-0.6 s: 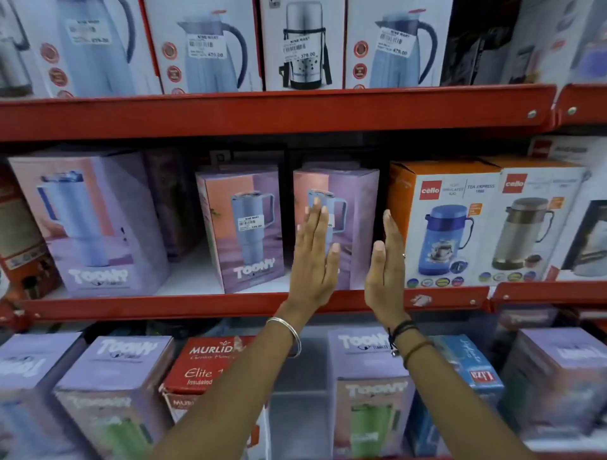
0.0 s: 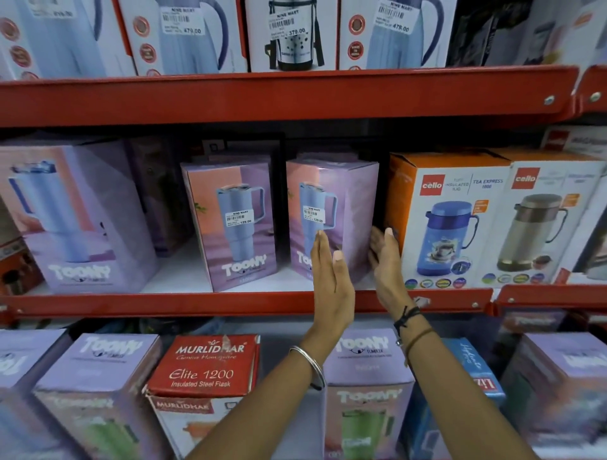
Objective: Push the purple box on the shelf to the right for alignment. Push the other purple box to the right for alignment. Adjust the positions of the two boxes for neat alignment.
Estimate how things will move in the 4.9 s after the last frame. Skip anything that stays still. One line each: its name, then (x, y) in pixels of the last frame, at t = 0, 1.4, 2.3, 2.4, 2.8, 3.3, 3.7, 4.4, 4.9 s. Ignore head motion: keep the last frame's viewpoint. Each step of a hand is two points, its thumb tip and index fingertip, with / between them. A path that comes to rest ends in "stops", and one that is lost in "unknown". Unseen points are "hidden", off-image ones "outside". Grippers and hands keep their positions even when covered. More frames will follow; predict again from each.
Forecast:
left hand: (338, 252)/(324, 230) (332, 248)/(318, 229) (284, 235)/(287, 219) (272, 242)/(278, 219) (161, 232)/(168, 215) (147, 213)/(198, 215) (157, 233)/(202, 228) (170, 205)/(212, 207) (154, 217)/(198, 215)
right hand: (385, 230)/(365, 224) (391, 208)/(363, 208) (381, 236)/(372, 223) (370, 244)/(367, 226) (240, 247)/(250, 225) (215, 243)/(232, 222) (254, 224)/(253, 217) (190, 261)/(226, 234) (268, 228)/(269, 217)

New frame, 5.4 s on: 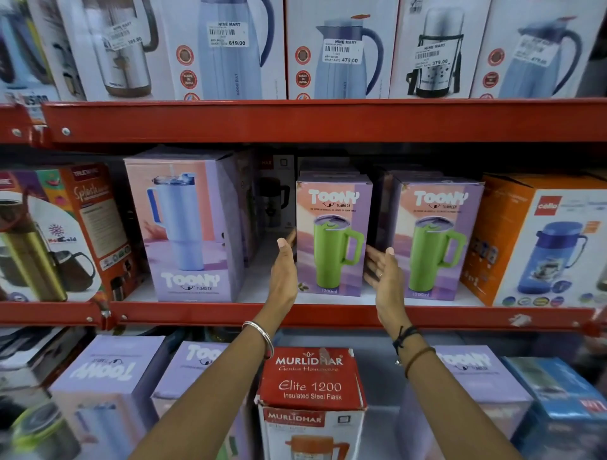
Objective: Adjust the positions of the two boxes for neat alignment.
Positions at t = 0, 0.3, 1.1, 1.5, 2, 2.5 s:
purple Toony tumbler box: (432, 239) (432, 239) (432, 239) (432, 239) (436, 242) (451, 247)
left hand: (284, 234)/(297, 227) (280, 244)/(300, 230) (313, 279)/(309, 253) (417, 254)/(401, 237) (404, 248)/(396, 237) (422, 260)/(405, 248)
right hand: (387, 251)/(366, 247) (393, 257)/(371, 253) (431, 271)/(405, 259) (498, 252)/(479, 244) (505, 254)/(468, 246) (526, 271)/(485, 260)

